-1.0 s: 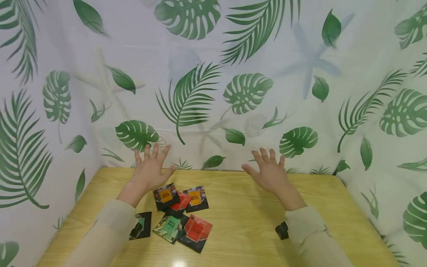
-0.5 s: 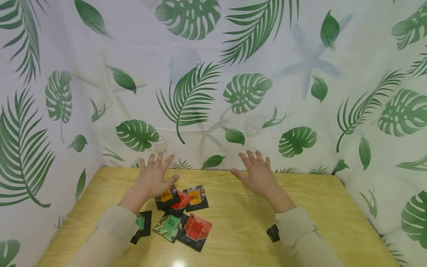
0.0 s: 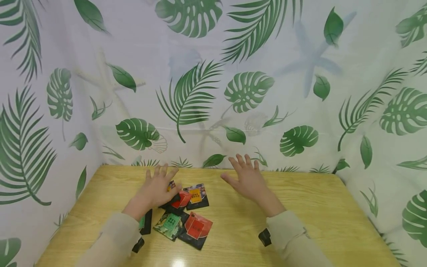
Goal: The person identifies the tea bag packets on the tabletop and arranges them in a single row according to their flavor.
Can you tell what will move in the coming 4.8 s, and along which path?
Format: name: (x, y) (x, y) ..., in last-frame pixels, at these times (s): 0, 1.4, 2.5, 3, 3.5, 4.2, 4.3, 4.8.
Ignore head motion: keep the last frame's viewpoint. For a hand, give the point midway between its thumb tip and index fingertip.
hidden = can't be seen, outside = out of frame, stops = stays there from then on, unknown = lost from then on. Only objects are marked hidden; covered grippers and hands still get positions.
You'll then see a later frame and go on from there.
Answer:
red and black tea packet: (196, 230) (196, 233) (202, 229) (207, 224) (215, 217) (223, 214) (225, 213) (234, 205)
left hand: (190, 173) (205, 191) unknown
right hand: (232, 164) (205, 217) (208, 222) (209, 219) (217, 212) (228, 206) (229, 205) (238, 199)

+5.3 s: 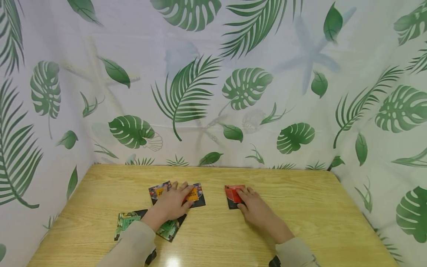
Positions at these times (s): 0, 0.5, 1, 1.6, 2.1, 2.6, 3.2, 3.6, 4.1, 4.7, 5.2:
red and black tea packet: (236, 197) (241, 194) (248, 189) (257, 185) stops
right hand: (242, 192) (247, 189) (253, 184) (260, 181) unknown

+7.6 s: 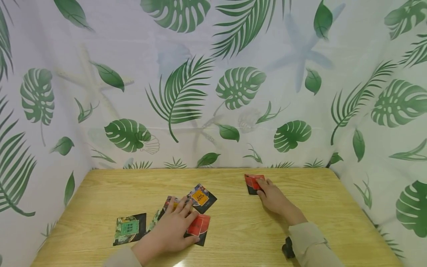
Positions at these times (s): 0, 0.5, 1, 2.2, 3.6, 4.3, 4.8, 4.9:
red and black tea packet: (196, 228) (206, 228) (209, 227) (222, 208) (228, 190) (230, 188) stops
left hand: (208, 216) (217, 216) (219, 218) (229, 200) (235, 185) stops

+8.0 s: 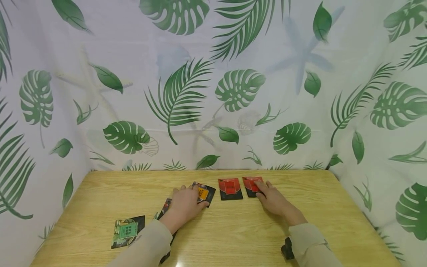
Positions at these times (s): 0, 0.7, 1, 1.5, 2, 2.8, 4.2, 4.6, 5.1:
left hand: (211, 188) (212, 187) (211, 187) (213, 186) (213, 185) (214, 184) (193, 195) (186, 202) (185, 203)

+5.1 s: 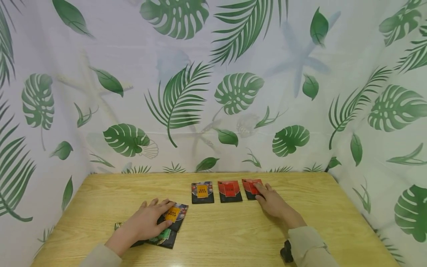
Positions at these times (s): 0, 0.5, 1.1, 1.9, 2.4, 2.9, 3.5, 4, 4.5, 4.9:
orange-label tea packet: (173, 215) (173, 212) (173, 208) (175, 200) hidden hidden hidden (176, 195) stops
left hand: (184, 205) (186, 203) (186, 200) (187, 192) unknown

